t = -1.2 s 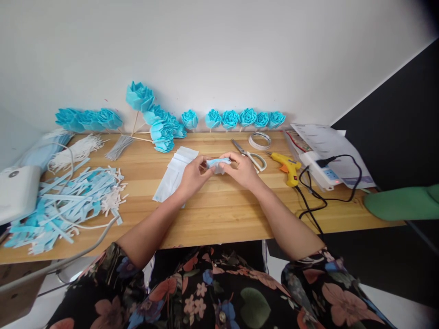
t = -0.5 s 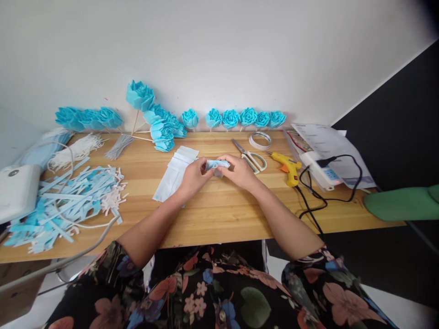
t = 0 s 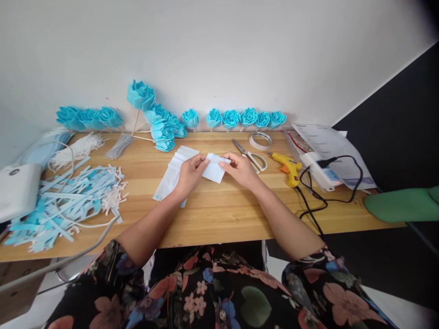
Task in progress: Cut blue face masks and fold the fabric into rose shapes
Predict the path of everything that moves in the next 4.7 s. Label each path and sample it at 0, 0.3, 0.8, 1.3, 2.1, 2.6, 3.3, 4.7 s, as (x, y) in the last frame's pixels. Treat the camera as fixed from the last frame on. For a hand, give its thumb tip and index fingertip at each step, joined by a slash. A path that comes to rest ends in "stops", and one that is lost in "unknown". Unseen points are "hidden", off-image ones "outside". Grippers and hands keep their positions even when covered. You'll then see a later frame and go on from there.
left hand: (210, 160)/(212, 162) (216, 163)/(214, 160) (206, 164)/(206, 163) (208, 164)/(209, 159) (216, 172)/(218, 155) (214, 163)/(212, 165) stops

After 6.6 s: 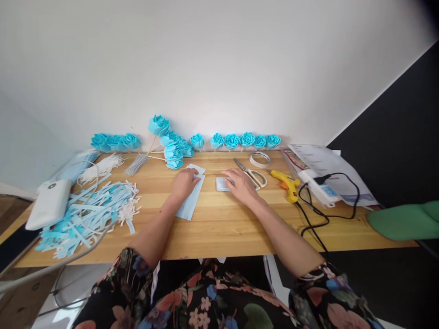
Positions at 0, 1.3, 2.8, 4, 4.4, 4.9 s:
blue face mask fabric: (190, 185) (229, 178) (212, 181) (220, 177) (222, 178) (222, 182)
left hand: (198, 177)/(198, 176) (222, 184)/(216, 189) (210, 175)/(210, 166) (214, 175)/(210, 186) (216, 178)/(212, 187) (219, 181)/(219, 180)
right hand: (226, 179)/(219, 173) (234, 167)/(234, 170) (218, 188)/(215, 191) (224, 177)/(222, 164) (228, 173)/(228, 179) (224, 177)/(227, 183)

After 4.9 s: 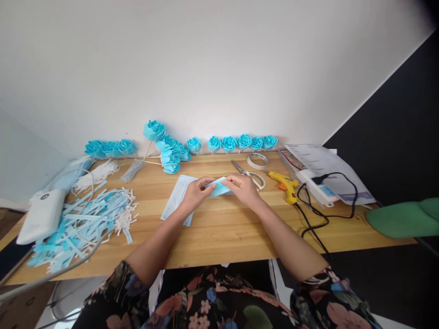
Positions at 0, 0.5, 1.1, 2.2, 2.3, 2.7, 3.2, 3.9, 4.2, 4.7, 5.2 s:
blue face mask fabric: (219, 187) (218, 186) (216, 186) (210, 179) (211, 179) (215, 185) (214, 184) (215, 184) (216, 184) (211, 182) (215, 185)
left hand: (217, 185)/(217, 184) (215, 183)/(213, 185) (214, 182)/(212, 185) (209, 177)/(209, 176) (210, 178)/(210, 177) (217, 186)/(215, 187) (215, 183)/(213, 187) (215, 184)/(211, 188) (215, 185)/(212, 188) (213, 181)/(210, 184) (219, 186)/(213, 189)
right hand: (222, 181)/(226, 187) (217, 193)/(216, 176) (221, 184)/(221, 184) (224, 181)/(222, 181) (223, 182)/(222, 184) (218, 187)/(221, 187) (222, 184)/(221, 187) (215, 192)/(214, 172) (224, 185)/(217, 171) (222, 184)/(222, 186) (221, 185)/(222, 189)

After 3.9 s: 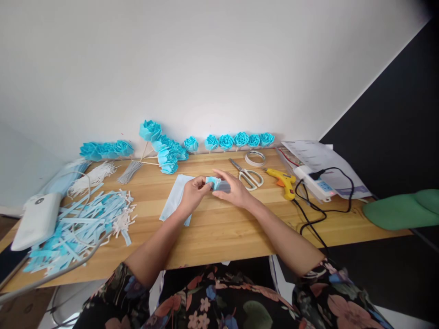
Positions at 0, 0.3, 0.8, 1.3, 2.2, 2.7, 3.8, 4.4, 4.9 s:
right hand: (214, 191)/(212, 170) (223, 183)/(215, 170) (220, 183)/(221, 184) (219, 184)/(221, 188) (217, 187)/(214, 170) (219, 184)/(214, 169) (218, 181)/(218, 180) (220, 177)/(221, 178) (216, 185)/(214, 173)

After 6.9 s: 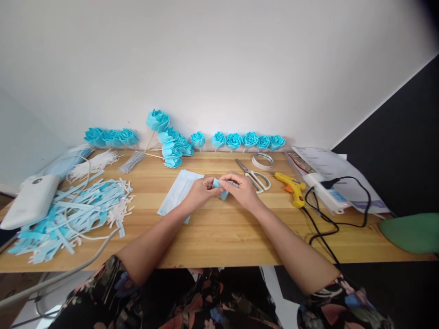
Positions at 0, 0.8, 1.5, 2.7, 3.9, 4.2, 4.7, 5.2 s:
blue face mask fabric: (221, 188) (214, 178) (202, 169) (194, 161) (200, 166) stops
white-handled scissors: (252, 175) (252, 175) (250, 176) (231, 180) (223, 186) stops
left hand: (228, 189)/(223, 189) (220, 178)/(220, 176) (207, 168)/(204, 167) (194, 160)/(192, 161) (204, 165)/(202, 166) (203, 165)/(201, 166) (202, 165)/(201, 165) (201, 163)/(200, 163)
right hand: (219, 182)/(219, 183) (222, 181)/(220, 169) (253, 178)/(256, 173) (238, 169)/(218, 184) (227, 182)/(213, 189) stops

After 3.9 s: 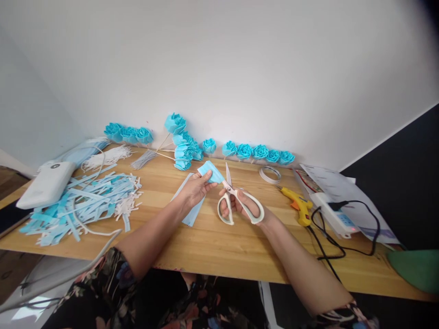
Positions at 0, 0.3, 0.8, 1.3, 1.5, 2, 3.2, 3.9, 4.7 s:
blue face mask fabric: (211, 172) (210, 172) (210, 171) (210, 171) (209, 171) (206, 172) (213, 177) (210, 176) (215, 180)
left hand: (214, 171)/(212, 171) (213, 170)/(211, 172) (212, 170)/(212, 171) (212, 169)/(211, 168) (212, 168)/(209, 169) (212, 166)/(208, 169) (220, 175)/(219, 177) (214, 169)/(214, 173) (221, 176)/(223, 179)
right hand: (237, 190)/(221, 195) (237, 188)/(221, 194) (237, 188)/(222, 195) (235, 188)/(222, 195) (233, 189)/(221, 195) (235, 192)/(217, 189) (236, 190)/(220, 179) (237, 191)/(218, 178) (236, 190)/(221, 176)

